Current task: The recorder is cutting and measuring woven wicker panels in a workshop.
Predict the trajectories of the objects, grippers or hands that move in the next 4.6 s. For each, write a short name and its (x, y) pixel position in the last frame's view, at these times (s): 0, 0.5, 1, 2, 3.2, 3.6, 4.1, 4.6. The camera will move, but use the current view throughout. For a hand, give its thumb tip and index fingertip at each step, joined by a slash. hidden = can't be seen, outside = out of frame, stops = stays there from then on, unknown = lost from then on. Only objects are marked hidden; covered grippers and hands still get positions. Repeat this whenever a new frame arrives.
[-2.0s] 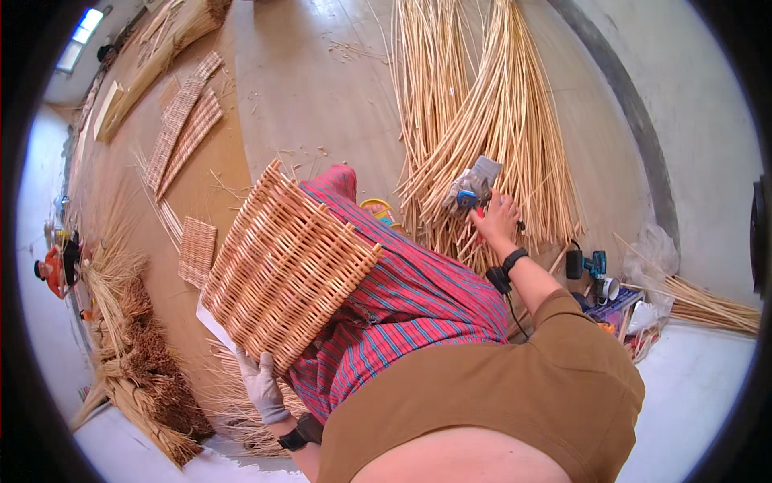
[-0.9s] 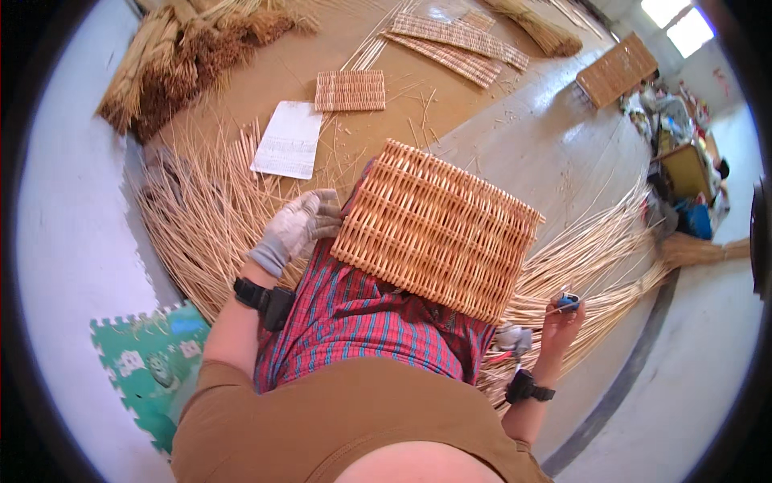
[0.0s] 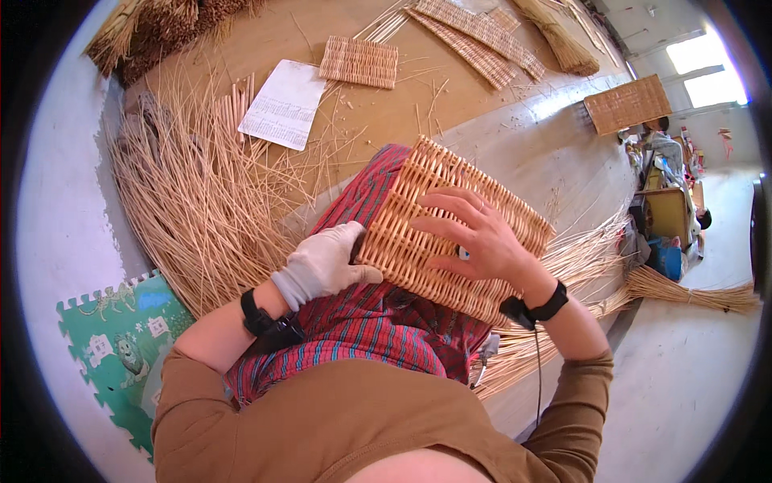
small blue and silver tape measure: (464, 252) hidden hidden (467, 260) (489, 249) (575, 255) (559, 247) (555, 250)
left hand: (378, 269)/(361, 235) (378, 275)/(357, 241) (376, 269)/(354, 235) (424, 87)/(422, 124) (474, 235)/(468, 236) (385, 116)/(390, 122) (387, 158)/(383, 124) (383, 152)/(380, 122)
right hand: (430, 259)/(420, 219) (392, 249)/(380, 197) (377, 242)/(375, 204) (445, 272)/(455, 248) (474, 255)/(487, 234) (552, 243)/(555, 246) (546, 234)/(551, 239) (547, 239)/(550, 242)

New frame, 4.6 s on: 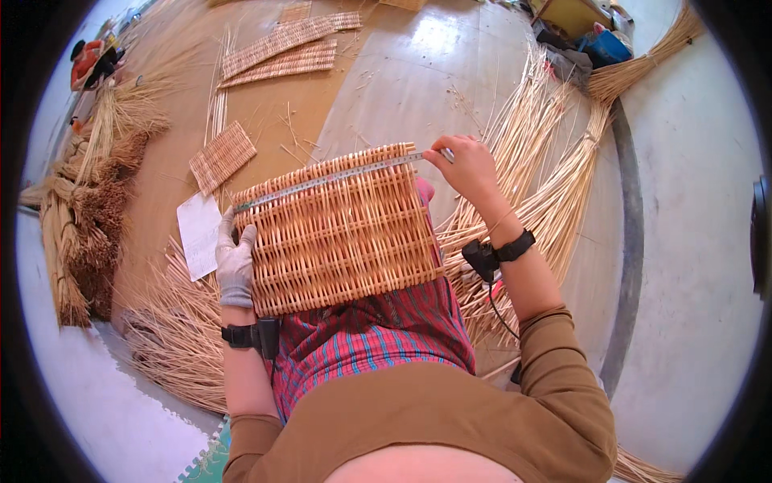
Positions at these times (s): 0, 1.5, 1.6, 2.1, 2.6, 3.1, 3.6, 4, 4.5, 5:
large rectangular woven wicker panel: (338, 232) (340, 233) (340, 232) (338, 232) (352, 222) (351, 226) stops
small blue and silver tape measure: (445, 155) (444, 155) (444, 157) (445, 156) (444, 166) (467, 179) (396, 205) (390, 209) stops
right hand: (424, 155)/(436, 152) (424, 156)/(437, 153) (425, 155)/(438, 152) (426, 156)/(437, 154) (426, 162)/(437, 153) (448, 171)/(455, 170) (377, 201)/(382, 197) stops

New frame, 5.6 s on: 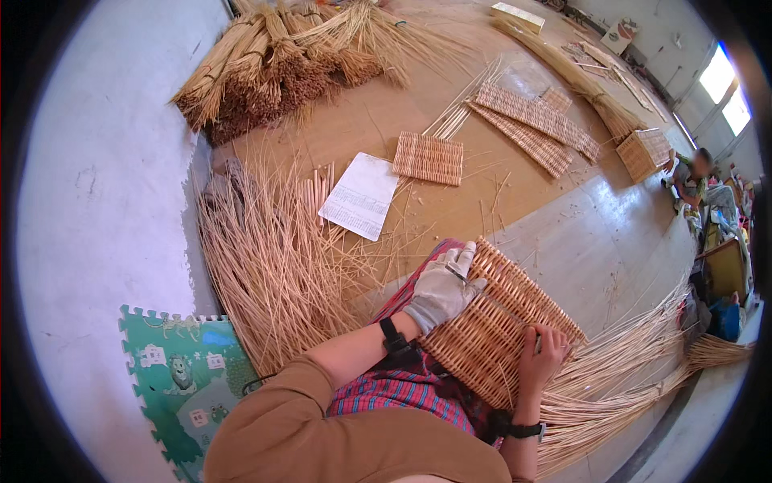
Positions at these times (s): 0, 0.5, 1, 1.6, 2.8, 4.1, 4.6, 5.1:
left hand: (483, 280)/(466, 242) (479, 280)/(465, 243) (479, 278)/(466, 242) (476, 279)/(462, 241) (440, 250)/(437, 249) (460, 273)/(459, 252) (461, 275)/(461, 257) (464, 276)/(463, 258)
right hand: (532, 328)/(535, 329) (531, 327)/(535, 328) (528, 327)/(531, 328) (526, 328)/(530, 330) (516, 323)/(521, 324) stops

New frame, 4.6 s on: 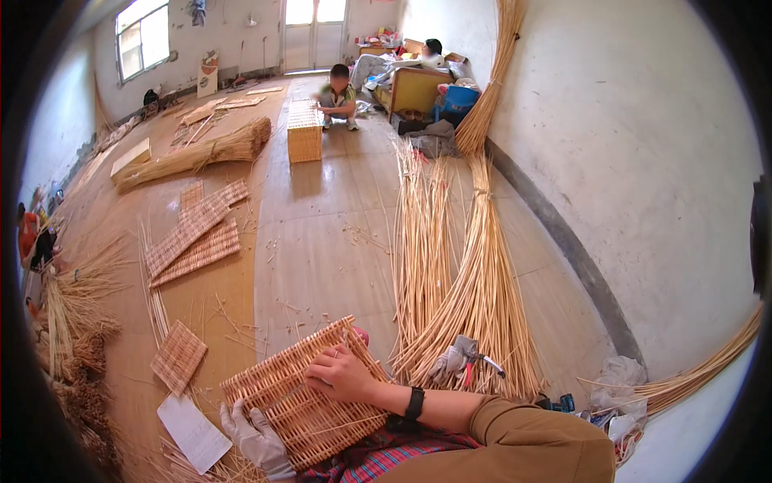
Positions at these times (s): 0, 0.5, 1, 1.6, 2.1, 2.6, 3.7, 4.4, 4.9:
small blue and silver tape measure: hidden hidden hidden hidden hidden hidden (336, 367) (334, 334) (309, 339)
left hand: (251, 412)/(238, 404) (252, 411)/(239, 403) (252, 410)/(239, 402) (254, 409)/(239, 401) (253, 408)/(240, 401) (253, 407)/(240, 400) (247, 442)/(240, 429) (288, 428)/(249, 422) (283, 429)/(246, 423)
right hand: (308, 382)/(312, 375) (308, 381)/(312, 375) (309, 381)/(312, 375) (309, 380)/(313, 374) (309, 380)/(313, 374) (308, 379)/(313, 373) (320, 370)/(322, 366) (317, 343)/(324, 338) (297, 344)/(304, 339)

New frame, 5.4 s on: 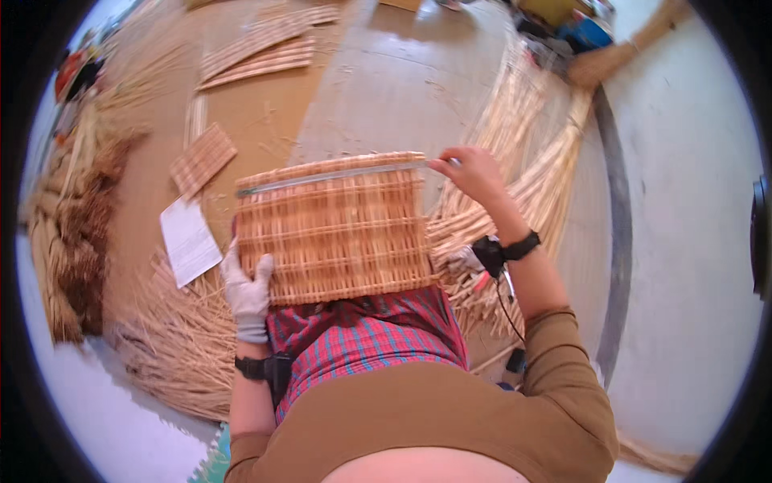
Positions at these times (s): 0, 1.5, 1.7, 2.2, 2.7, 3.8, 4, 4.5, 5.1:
large rectangular woven wicker panel: (334, 229) (340, 229) (340, 229) (339, 237) (339, 237) (342, 226) (335, 225) (354, 236) (354, 236)
small blue and silver tape measure: (454, 162) (514, 216) (580, 216) hidden hidden hidden hidden hidden hidden
thin wicker strand: hidden (468, 216) (570, 177) (446, 332) hidden hidden hidden hidden hidden
thin wicker strand: hidden hidden hidden hidden hidden (470, 218) (458, 228) (401, 273) (385, 241)
left hand: (270, 256)/(237, 238) (273, 246)/(238, 227) (274, 249)/(239, 227) (298, 232)/(305, 210) (140, 307)/(137, 301) (318, 285)/(340, 248) (312, 287)/(335, 249) (367, 299)/(397, 268) (236, 297)/(248, 286)
right hand: (432, 163)/(444, 163) (497, 211)/(502, 212) (558, 202)/(560, 204) (394, 234)/(389, 227) (530, 175)/(527, 171) (505, 197)/(508, 204) (580, 213)/(580, 217) (443, 264)/(434, 262) (499, 214)/(508, 210)

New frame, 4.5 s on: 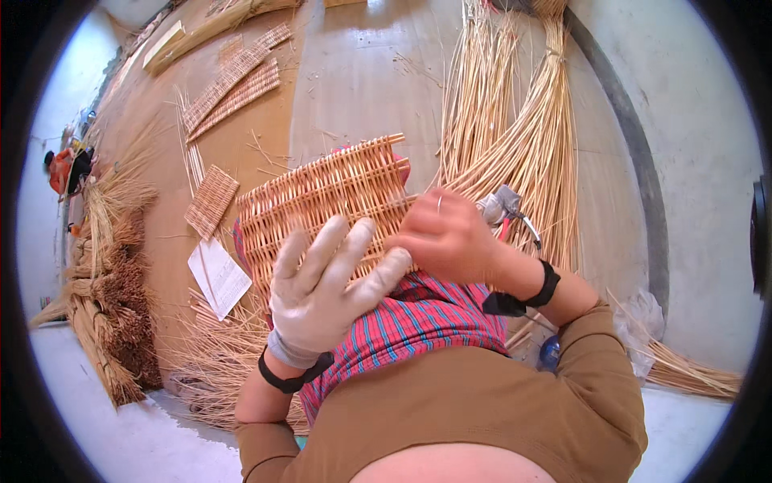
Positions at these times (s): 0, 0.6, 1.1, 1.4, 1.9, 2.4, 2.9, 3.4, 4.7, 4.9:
small blue and silver tape measure: hidden hidden (477, 154) (423, 179) (452, 168) (478, 158) (500, 150) (579, 163) (399, 187) (336, 274)
thin wicker strand: (384, 245) (364, 219) hidden hidden hidden hidden hidden hidden hidden hidden
thin wicker strand: hidden hidden hidden hidden (597, 155) (428, 156) (467, 188) (528, 112) hidden hidden
left hand: (357, 279)/(368, 240) (247, 311)/(252, 297) (222, 393)/(217, 393) (237, 330)/(218, 320) (351, 294)/(327, 243) (345, 300)/(322, 248) (349, 299)/(324, 245) (355, 290)/(337, 243) (263, 375)/(263, 377) (283, 306)/(283, 292)
right hand: (426, 224)/(412, 225) (479, 159)/(486, 152) (457, 148)/(455, 151) (404, 177)/(408, 179) (612, 156)/(615, 158) (464, 153)/(455, 164) (497, 118)/(491, 122) (604, 138)/(589, 138) (398, 180)/(382, 157) (334, 300)/(289, 246)

